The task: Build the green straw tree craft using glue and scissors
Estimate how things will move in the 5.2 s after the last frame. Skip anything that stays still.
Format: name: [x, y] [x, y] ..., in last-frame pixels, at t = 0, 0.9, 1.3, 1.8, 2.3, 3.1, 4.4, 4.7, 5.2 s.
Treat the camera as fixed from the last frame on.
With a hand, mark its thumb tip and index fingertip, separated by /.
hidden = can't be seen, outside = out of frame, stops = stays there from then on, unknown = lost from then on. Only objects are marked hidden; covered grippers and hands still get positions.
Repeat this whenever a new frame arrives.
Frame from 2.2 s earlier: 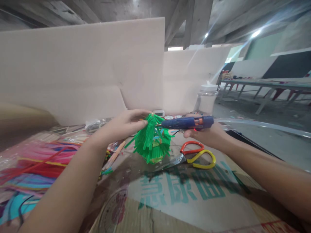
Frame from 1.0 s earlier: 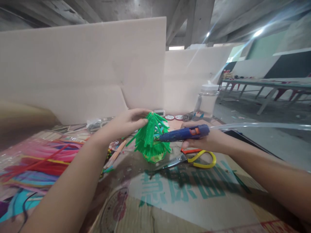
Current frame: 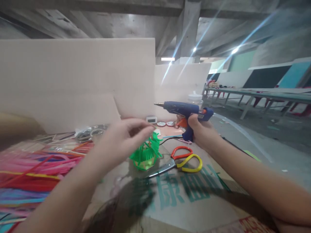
blue hot glue gun: [185, 110] [194, 116] [194, 113] [191, 107] [160, 115] [163, 125] stops
green craft tree: [145, 151] [145, 151] [145, 151] [145, 151] [145, 151] [145, 151] [146, 144] [144, 144] [142, 145]
short green straw piece: hidden hidden hidden hidden hidden hidden [163, 129] [171, 112] [153, 137]
left hand: [149, 123]/[146, 126] [162, 128]/[169, 120] [169, 132]/[175, 129] [143, 115]/[151, 110] [125, 108]/[129, 100] [132, 114]/[133, 110] [142, 123]/[142, 122] [141, 123]/[140, 122] [140, 122]/[141, 120]
right hand: [189, 114]/[177, 119] [188, 116]/[178, 129] [179, 125]/[173, 130] [187, 112]/[180, 119] [161, 119]/[163, 120] [173, 129]/[175, 130] [166, 136]/[168, 138] [172, 122]/[174, 121] [160, 147]/[157, 154]

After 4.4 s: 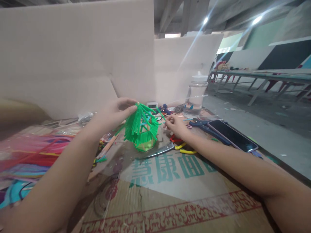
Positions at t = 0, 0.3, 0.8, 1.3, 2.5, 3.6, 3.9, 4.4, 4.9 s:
green craft tree: [142, 127] [140, 127] [137, 128] [135, 128] [135, 130] [136, 133] [135, 133] [135, 129] [138, 128]
short green straw piece: [162, 115] [170, 96] [149, 120] [147, 123] [149, 125] [152, 124] [150, 123] [147, 121] [145, 124]
left hand: [139, 107]/[139, 106] [137, 107]/[137, 107] [136, 106]/[138, 104] [137, 103]/[136, 110] [145, 109]/[142, 114] [149, 114]/[145, 119] [147, 113]/[143, 118] [139, 103]/[138, 106] [140, 105]/[142, 104]
right hand: [165, 122]/[167, 123] [171, 107]/[173, 105] [156, 130]/[154, 137] [153, 135]/[153, 144] [150, 139]/[152, 148] [149, 138]/[152, 139] [150, 134]/[154, 137] [150, 135]/[155, 144] [147, 137]/[152, 147]

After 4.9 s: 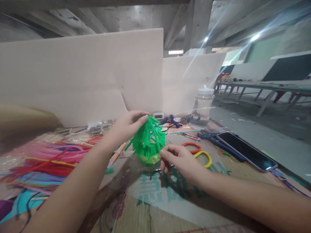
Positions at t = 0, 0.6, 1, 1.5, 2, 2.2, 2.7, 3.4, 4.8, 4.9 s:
short green straw piece: [155, 135] [154, 136] [154, 137] [155, 137] [155, 137] [154, 138] [152, 139] [152, 143] stops
left hand: [151, 117]/[152, 116] [150, 117]/[152, 117] [150, 120]/[152, 117] [151, 120]/[152, 118] [152, 120]/[152, 118] [153, 121]/[151, 119] [153, 120]/[154, 119] [154, 125]/[154, 120] stops
right hand: [158, 150]/[162, 160] [156, 150]/[159, 160] [155, 151]/[158, 163] [158, 154]/[166, 160] [157, 151]/[163, 159] [155, 151]/[162, 159] [151, 154]/[157, 162] [150, 158]/[153, 162] stops

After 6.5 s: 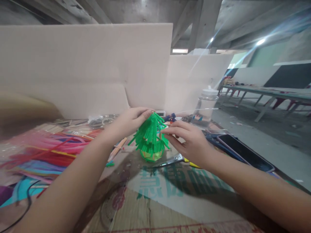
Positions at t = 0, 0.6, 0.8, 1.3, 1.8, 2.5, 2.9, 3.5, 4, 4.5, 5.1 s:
left hand: [155, 112]/[157, 116] [155, 118]/[159, 113] [156, 119]/[161, 113] [156, 119]/[161, 115] [151, 117]/[154, 106] [146, 124]/[148, 119] [141, 122]/[140, 123] [146, 127]/[147, 127] [143, 127]/[148, 124] [150, 129]/[150, 128] [139, 115]/[136, 121]
right hand: [166, 135]/[162, 134] [161, 135]/[160, 136] [160, 135]/[160, 135] [160, 134]/[160, 136] [160, 144]/[162, 151] [160, 141]/[155, 143] [162, 137]/[166, 145] [167, 133]/[170, 140] [166, 133]/[165, 136] [163, 137]/[159, 140] [160, 141]/[158, 144]

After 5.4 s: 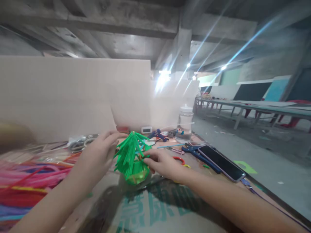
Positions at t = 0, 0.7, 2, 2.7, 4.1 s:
left hand: [121, 143]/[128, 138] [130, 146]/[130, 134] [132, 150]/[133, 135] [134, 154]/[135, 137] [134, 151]/[134, 135]
right hand: [143, 160]/[139, 162] [147, 153]/[146, 155] [138, 165]/[142, 174] [136, 170]/[141, 183] [172, 149]/[171, 148]

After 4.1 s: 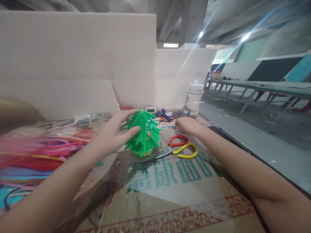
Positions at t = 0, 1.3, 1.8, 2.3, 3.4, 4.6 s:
green craft tree: [143, 133] [147, 137] stops
left hand: [140, 127]/[139, 112] [148, 139]/[153, 117] [149, 140]/[154, 118] stops
right hand: [177, 128]/[176, 128] [169, 127]/[164, 126] [169, 131]/[164, 129] [169, 131]/[164, 129] [167, 133]/[166, 133] [167, 136]/[165, 134]

